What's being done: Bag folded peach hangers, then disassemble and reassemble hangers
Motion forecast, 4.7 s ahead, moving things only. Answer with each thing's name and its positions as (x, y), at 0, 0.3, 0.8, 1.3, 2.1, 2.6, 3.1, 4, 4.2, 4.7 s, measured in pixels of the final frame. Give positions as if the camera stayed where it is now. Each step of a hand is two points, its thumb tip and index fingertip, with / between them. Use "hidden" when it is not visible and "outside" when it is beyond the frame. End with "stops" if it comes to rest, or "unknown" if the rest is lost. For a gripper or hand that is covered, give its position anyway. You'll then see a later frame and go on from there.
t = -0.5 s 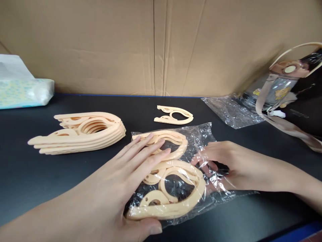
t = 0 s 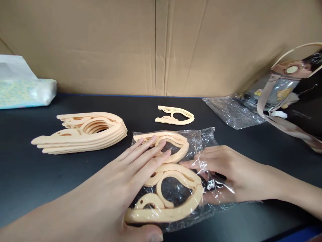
folded peach hanger: (175, 115) (175, 115) (175, 115) (175, 115) (175, 115) (175, 115) (175, 115) (257, 157) (241, 171) (185, 169)
left hand: (151, 223)/(167, 154) (153, 221)/(167, 151) (152, 230)/(169, 154) unknown
right hand: (197, 203)/(181, 175) (195, 205)/(182, 179) (193, 204)/(181, 174) (195, 204)/(189, 187) (199, 204)/(188, 198) (221, 189)/(216, 185) (176, 124)/(173, 103) (262, 168)/(258, 137) (249, 184)/(239, 152) (207, 185)/(200, 154)

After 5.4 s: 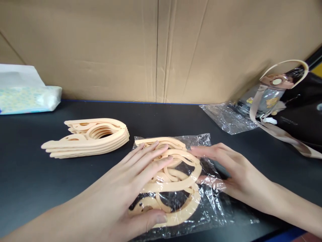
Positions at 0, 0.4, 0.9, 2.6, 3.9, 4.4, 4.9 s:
clear plastic bag of hangers: (185, 184) (184, 184) (182, 183) (163, 180) (161, 182) (160, 182) (165, 168)
folded peach hanger: (169, 171) (165, 172) (160, 173) (156, 170) (156, 173) (156, 172) (161, 158)
left hand: (162, 208)/(178, 159) (164, 207)/(179, 159) (161, 214)/(174, 162) (182, 231)/(185, 210) unknown
right hand: (202, 174)/(191, 153) (212, 173)/(204, 164) (215, 172)/(199, 155) (168, 147)/(159, 132) (166, 166)/(165, 155) (166, 165)/(166, 156) (170, 160)/(169, 149)

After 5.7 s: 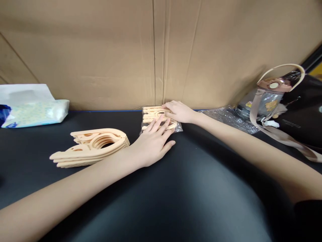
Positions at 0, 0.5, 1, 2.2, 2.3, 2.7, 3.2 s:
clear plastic bag: (230, 119) (230, 119) (224, 148) (188, 184) (188, 184) (190, 189) (191, 196)
left hand: (175, 142)/(174, 128) (176, 168)/(172, 143) (179, 209)/(181, 163) (156, 234)/(162, 162) (155, 227)/(162, 162) (155, 222)/(159, 154) (162, 195)/(167, 158)
right hand: (165, 113)/(162, 110) (194, 100)/(191, 98) (222, 148)/(210, 143) (204, 140)/(195, 132) (203, 142)/(195, 134) (200, 177)/(186, 173) (196, 237)/(165, 184)

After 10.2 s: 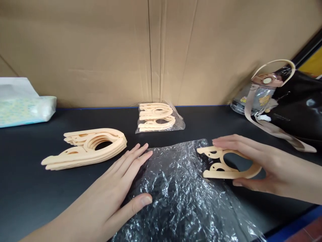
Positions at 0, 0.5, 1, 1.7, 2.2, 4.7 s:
folded peach hanger: (229, 163) (223, 158) (202, 162) (186, 163) (160, 167) (156, 164)
left hand: (149, 189)/(154, 154) (147, 194)/(154, 155) (147, 196)/(153, 155) (153, 204)/(154, 155) (152, 199)/(153, 154) (140, 190)/(144, 189)
right hand: (235, 171)/(213, 149) (227, 168)/(206, 141) (206, 180)/(190, 146) (207, 168)/(200, 149) (192, 165)/(184, 144) (204, 174)/(183, 160)

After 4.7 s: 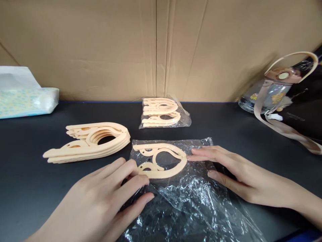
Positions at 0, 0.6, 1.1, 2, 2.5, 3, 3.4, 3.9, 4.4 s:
folded peach hanger: (90, 139) (90, 139) (90, 139) (183, 127) (252, 177) (227, 186) (202, 194) (188, 198) (170, 201)
left hand: (145, 187)/(149, 186) (150, 189)/(153, 173) (151, 191)/(158, 150) (148, 189)/(158, 151) (148, 188)/(158, 150) (148, 190)/(159, 151) (154, 210)/(160, 153) (153, 233)/(163, 160) (148, 218)/(165, 160)
right hand: (211, 173)/(189, 158) (221, 151)/(204, 146) (127, 146)/(112, 124) (193, 146)/(186, 108) (260, 183)/(249, 151) (244, 198)/(224, 160) (226, 209)/(210, 160) (219, 194)/(207, 169) (214, 197)/(197, 179)

